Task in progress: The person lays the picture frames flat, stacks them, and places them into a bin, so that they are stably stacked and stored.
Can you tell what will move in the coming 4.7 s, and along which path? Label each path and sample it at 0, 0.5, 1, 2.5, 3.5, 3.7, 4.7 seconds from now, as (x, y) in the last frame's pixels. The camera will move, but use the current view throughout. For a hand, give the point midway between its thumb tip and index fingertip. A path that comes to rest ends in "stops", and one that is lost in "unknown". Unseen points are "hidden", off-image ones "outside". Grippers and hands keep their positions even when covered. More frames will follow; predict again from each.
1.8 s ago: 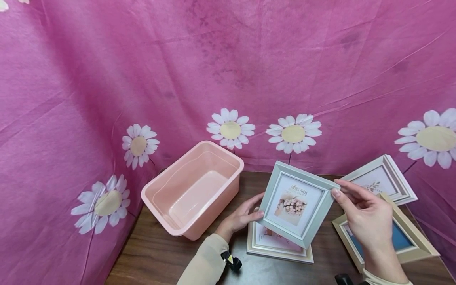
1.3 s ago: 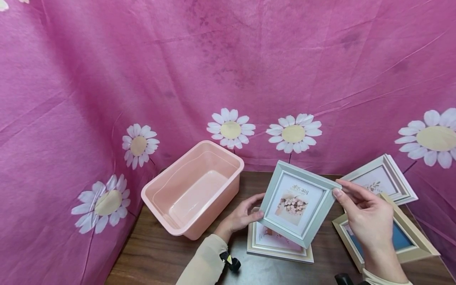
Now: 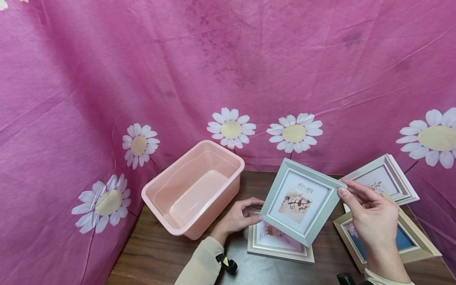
pale green picture frame with bouquet print: (299, 201) (298, 201) (296, 202) (292, 203) (288, 205) (288, 205) (284, 211)
left hand: (271, 214) (269, 215) (266, 215) (258, 206) (256, 200) stops
right hand: (353, 186) (352, 187) (348, 188) (349, 202) (344, 217) (343, 220) (332, 238)

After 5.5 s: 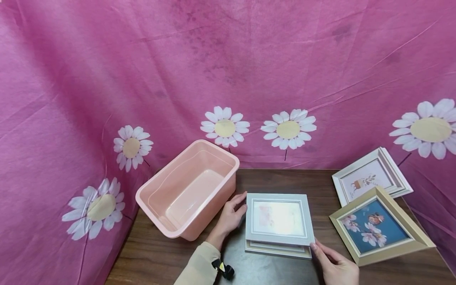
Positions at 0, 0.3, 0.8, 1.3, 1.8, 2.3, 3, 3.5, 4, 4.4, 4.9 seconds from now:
pale green picture frame with bouquet print: (279, 219) (278, 221) (277, 223) (277, 225) stops
left hand: (254, 200) (255, 203) (255, 206) (255, 207) (254, 209) (253, 206) (258, 200) (268, 201) (280, 202) (289, 203) (298, 207)
right hand: (324, 245) (323, 248) (321, 251) (321, 252) (320, 254) (326, 248) (347, 237) (361, 231) (382, 231) (405, 232) (433, 237)

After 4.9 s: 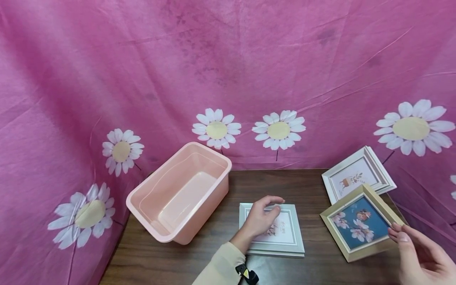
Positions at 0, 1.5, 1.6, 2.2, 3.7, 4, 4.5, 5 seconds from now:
tan picture frame with blue floral print: (363, 222) (363, 223) (363, 222) (367, 224) (328, 215) (323, 216) (316, 219) (315, 219)
left hand: (290, 206) (307, 212) (306, 212) (300, 210) (298, 202) (296, 203) (292, 208) (287, 214)
right hand: (415, 230) (426, 235) (425, 235) (434, 235) (395, 214) (389, 213) (378, 211) (379, 211)

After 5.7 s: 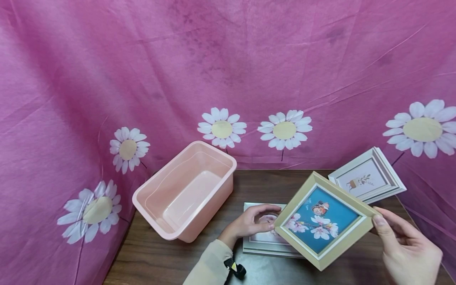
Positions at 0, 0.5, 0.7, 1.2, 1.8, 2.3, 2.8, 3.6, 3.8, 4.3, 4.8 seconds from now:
tan picture frame with blue floral print: (322, 219) (320, 220) (317, 219) (306, 213) (299, 211) (293, 212) (287, 212) (281, 213) (279, 214) (276, 219) (274, 222)
left hand: (285, 220) (281, 226) (277, 225) (267, 219) (261, 213) (255, 207) (251, 203) stops
right hand: (390, 212) (386, 212) (381, 212) (368, 213) (362, 215) (354, 219) (346, 225) (334, 234) (332, 237) (326, 244) (322, 249)

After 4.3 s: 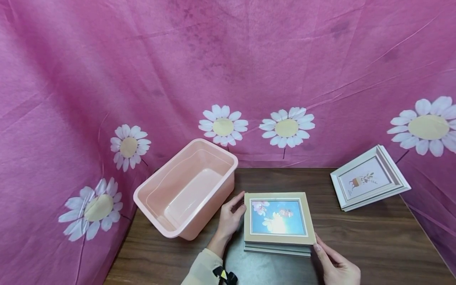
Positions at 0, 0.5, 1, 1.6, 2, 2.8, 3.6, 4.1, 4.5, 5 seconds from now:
left hand: (252, 200) (252, 202) (253, 204) (253, 205) (250, 202) (258, 196) (277, 195) (290, 196) (298, 196) (307, 198)
right hand: (327, 243) (324, 248) (322, 250) (323, 248) (332, 241) (358, 221) (388, 204) (408, 198) (418, 195) (425, 191)

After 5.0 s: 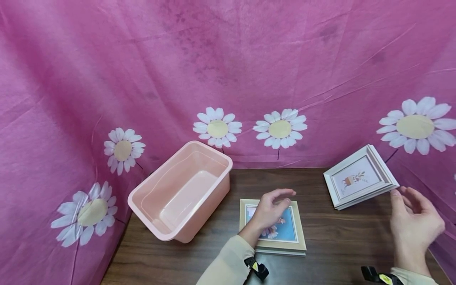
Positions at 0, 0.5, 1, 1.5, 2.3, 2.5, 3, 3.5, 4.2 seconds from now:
white picture frame with deer print: (357, 177) (357, 177) (357, 178) (358, 179) (346, 182) (343, 184) (332, 189) (324, 192) (317, 197)
left hand: (301, 198) (306, 198) (304, 198) (302, 196) (300, 187) (298, 185) (297, 182) (293, 180) (289, 187)
right hand: (412, 188) (410, 185) (405, 186) (410, 188) (407, 184) (407, 184) (397, 186) (391, 188) (386, 191)

